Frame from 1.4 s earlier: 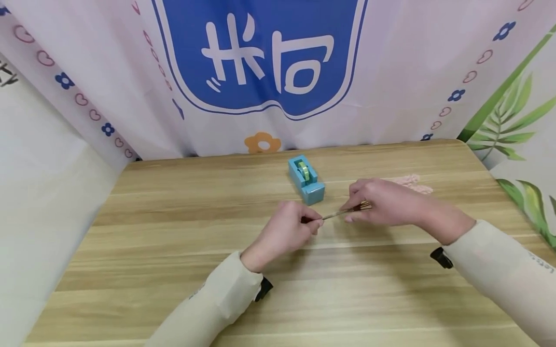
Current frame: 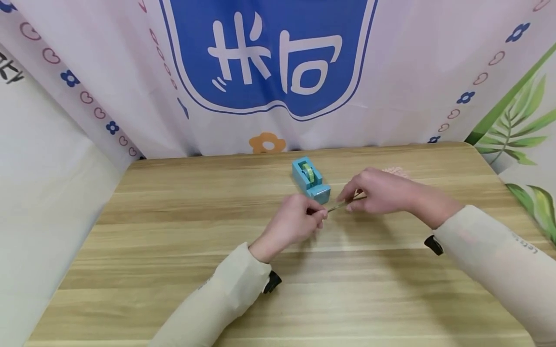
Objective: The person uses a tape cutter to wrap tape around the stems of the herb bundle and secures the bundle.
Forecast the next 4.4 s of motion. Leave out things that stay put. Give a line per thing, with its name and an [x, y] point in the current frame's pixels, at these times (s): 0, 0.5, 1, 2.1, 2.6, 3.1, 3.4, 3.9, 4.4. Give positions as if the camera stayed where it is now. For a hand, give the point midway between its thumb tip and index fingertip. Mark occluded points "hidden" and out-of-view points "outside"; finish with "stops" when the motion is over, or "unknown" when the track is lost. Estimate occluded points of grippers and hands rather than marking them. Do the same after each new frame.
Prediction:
pink flowering herb bundle: [362, 196] [362, 184] [361, 183] [359, 184] [357, 182] [358, 182] [358, 183] [358, 189] [368, 195]
left hand: [319, 217] [319, 209] [318, 207] [315, 207] [317, 203] [317, 203] [317, 203] [314, 206] [314, 211]
right hand: [336, 207] [332, 200] [330, 199] [327, 199] [326, 196] [326, 196] [326, 196] [325, 201] [326, 207]

